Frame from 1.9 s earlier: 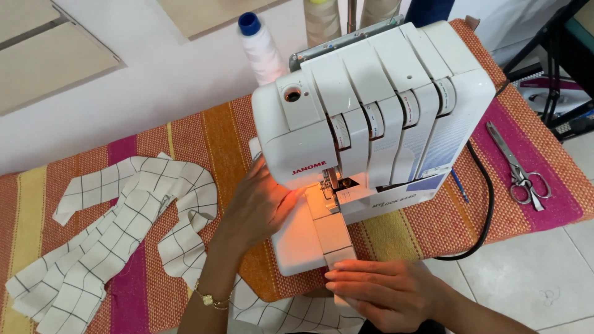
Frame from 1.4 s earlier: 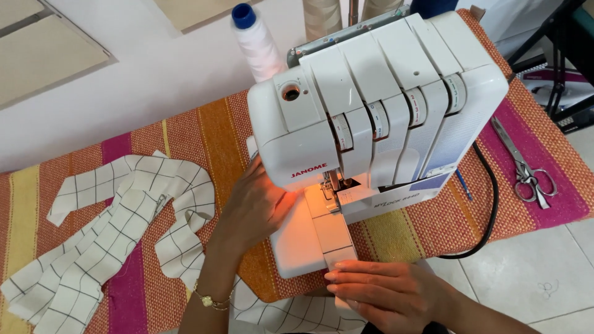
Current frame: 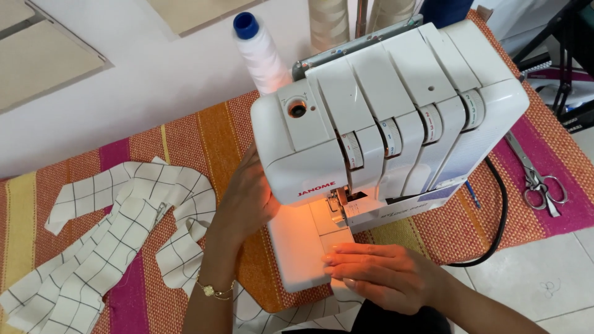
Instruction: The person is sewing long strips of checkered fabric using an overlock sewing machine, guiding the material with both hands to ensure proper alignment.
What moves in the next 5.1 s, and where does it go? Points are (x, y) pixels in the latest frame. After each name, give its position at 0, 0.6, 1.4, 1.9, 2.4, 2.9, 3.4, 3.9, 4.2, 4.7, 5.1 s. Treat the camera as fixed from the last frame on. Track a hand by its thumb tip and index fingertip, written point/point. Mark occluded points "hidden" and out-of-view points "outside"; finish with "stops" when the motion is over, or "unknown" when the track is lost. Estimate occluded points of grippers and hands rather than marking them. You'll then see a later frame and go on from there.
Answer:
long white checkered fabric strip: (334, 237) (328, 224) (341, 277) (351, 307) (352, 310) (353, 306) (355, 307) (356, 313) (356, 309) (354, 300) (352, 294)
left hand: (268, 186)/(262, 190) (269, 178)/(268, 186) (344, 330)/(322, 303) outside outside outside outside outside outside outside (310, 205)/(294, 218)
right hand: (351, 283)/(339, 274) (349, 267)/(330, 257) (370, 293)/(375, 284) (361, 316)/(378, 323) (372, 328)/(380, 330) (376, 329)/(372, 330) (372, 333)/outside outside (393, 330)/(388, 323) outside outside

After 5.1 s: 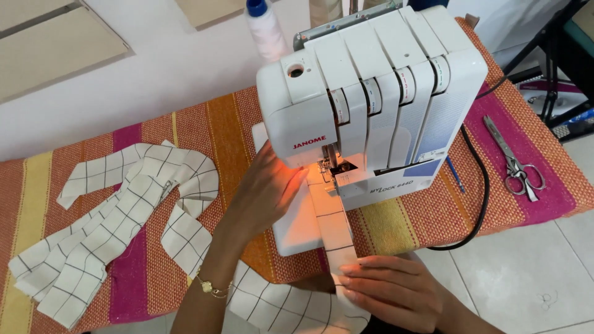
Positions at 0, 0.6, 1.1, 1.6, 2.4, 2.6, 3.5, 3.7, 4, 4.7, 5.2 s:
long white checkered fabric strip: (340, 250) (337, 240) (335, 232) (336, 226) (333, 216) (332, 213) (337, 212) (324, 213) stops
left hand: (306, 173)/(291, 187) (300, 169)/(290, 176) (291, 163)/(299, 159) (285, 160)/(293, 160) (278, 159)/(286, 155) (281, 151)/(297, 144) (301, 117)/(295, 113) (277, 136)/(272, 129) (270, 148)/(266, 140) (214, 122)/(221, 123) (254, 146)/(249, 139)
right hand: (359, 298)/(348, 292) (362, 300)/(344, 284) (361, 282)/(342, 268) (352, 264)/(340, 256) (344, 247)/(337, 240) (341, 245)/(336, 239) (347, 247)/(338, 241) (349, 250)/(340, 240) (353, 242)/(341, 239) (354, 245)/(338, 242) (354, 249)/(336, 240)

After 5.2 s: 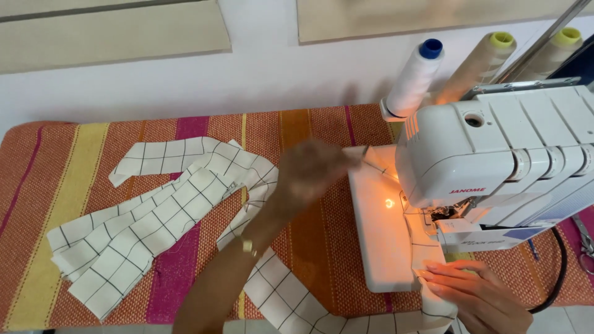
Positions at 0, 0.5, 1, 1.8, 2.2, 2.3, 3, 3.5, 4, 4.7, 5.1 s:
long white checkered fabric strip: (427, 252) (426, 251) (428, 251) (426, 278) (424, 333) outside (422, 302) (425, 312) (429, 313) (452, 303) (451, 296)
left hand: (352, 172)/(349, 164) (374, 272)/(380, 264) (357, 237)/(371, 235) outside outside outside outside/(413, 322) outside outside (424, 306)/(423, 285) (420, 271)/(430, 245)
right hand: (454, 300)/(432, 285) (445, 295)/(429, 284) (438, 298)/(429, 285) (453, 318)/(440, 311) (452, 316)/(443, 315) (454, 317)/(442, 317) (447, 329)/(447, 329) (444, 325)/(447, 330) (446, 332)/(449, 333) outside outside

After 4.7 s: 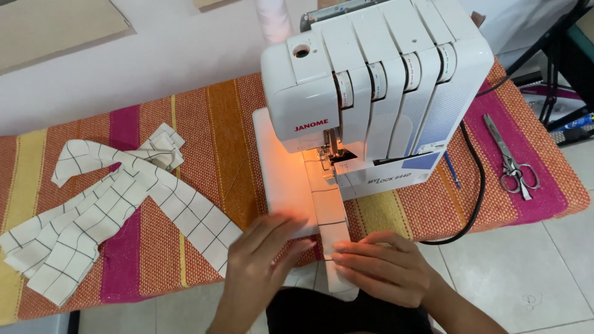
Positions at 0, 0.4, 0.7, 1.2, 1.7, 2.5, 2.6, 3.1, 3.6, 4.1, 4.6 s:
long white checkered fabric strip: (334, 238) (333, 231) (330, 223) (329, 217) (331, 213) (329, 204) (329, 203) (328, 197) (327, 191) (324, 189) (334, 247)
left hand: (313, 245)/(312, 226) (304, 213)/(319, 187) (300, 212)/(317, 186) (298, 210)/(316, 182) (297, 204)/(312, 170) (295, 188)/(307, 162) (295, 187)/(305, 162) (293, 178)/(286, 172) (292, 170)/(268, 177) (289, 164)/(280, 155) (344, 277)/(328, 268)
right hand: (350, 271)/(340, 269) (351, 277)/(341, 271) (354, 286)/(340, 272) (354, 277)/(340, 266) (350, 261)/(342, 255) (345, 240)/(339, 238) (347, 239)/(339, 236) (345, 229)/(340, 228) (341, 218)/(337, 217) (335, 221)/(334, 210) (346, 257)/(348, 245)

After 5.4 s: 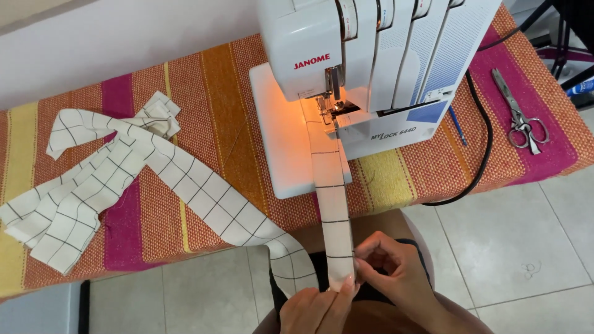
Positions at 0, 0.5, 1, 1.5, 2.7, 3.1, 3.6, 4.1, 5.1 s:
long white checkered fabric strip: (338, 245) (341, 246) (342, 245) (344, 240) (341, 203) (343, 198) (341, 188) (338, 182) (336, 164)
left hand: (357, 281)/(350, 280) (362, 275)/(356, 278) (363, 276)/(356, 279) (357, 258)/(359, 250) (303, 108)/(312, 96) (303, 105)/(289, 120) (301, 99)/(316, 86) (282, 102)/(297, 91) (293, 96)/(292, 83)
right hand: (352, 262)/(357, 264) (357, 265)/(356, 268) (359, 265)/(357, 267) (361, 266)/(364, 274) (353, 244)/(349, 240) (356, 242)/(350, 236) (355, 231)/(350, 225) (350, 217)/(346, 213) (345, 192)/(344, 187)

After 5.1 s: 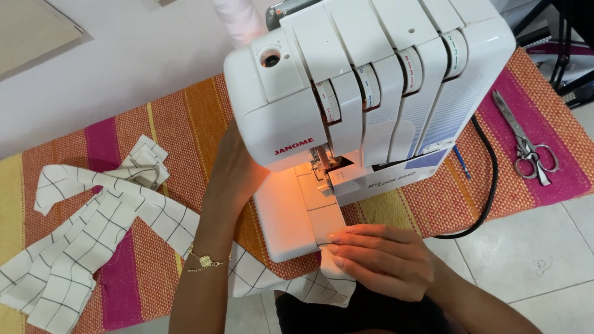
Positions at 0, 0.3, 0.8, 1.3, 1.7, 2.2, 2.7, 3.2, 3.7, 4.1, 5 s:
long white checkered fabric strip: (328, 225) (326, 220) (323, 211) (317, 208) (314, 205) (323, 227) (335, 261) (411, 281) (376, 289) (349, 268) (351, 288)
left hand: (278, 145)/(276, 132) (272, 144)/(256, 138) (267, 141)/(271, 138) (281, 154)/(292, 141) (281, 151)/(290, 133) (276, 144)/(289, 129) (290, 309)/(283, 270) outside/(310, 321) outside/(357, 314) (347, 313)/(328, 287) outside
right hand: (339, 263)/(337, 258) (339, 257)/(336, 252) (336, 250)/(335, 244) (333, 256)/(332, 233) (334, 224)/(327, 227) (334, 217)/(327, 222) (351, 278)/(350, 247) (441, 327)/(426, 312) (371, 294)/(354, 266) (358, 272)/(357, 270) (367, 315)/(365, 314)

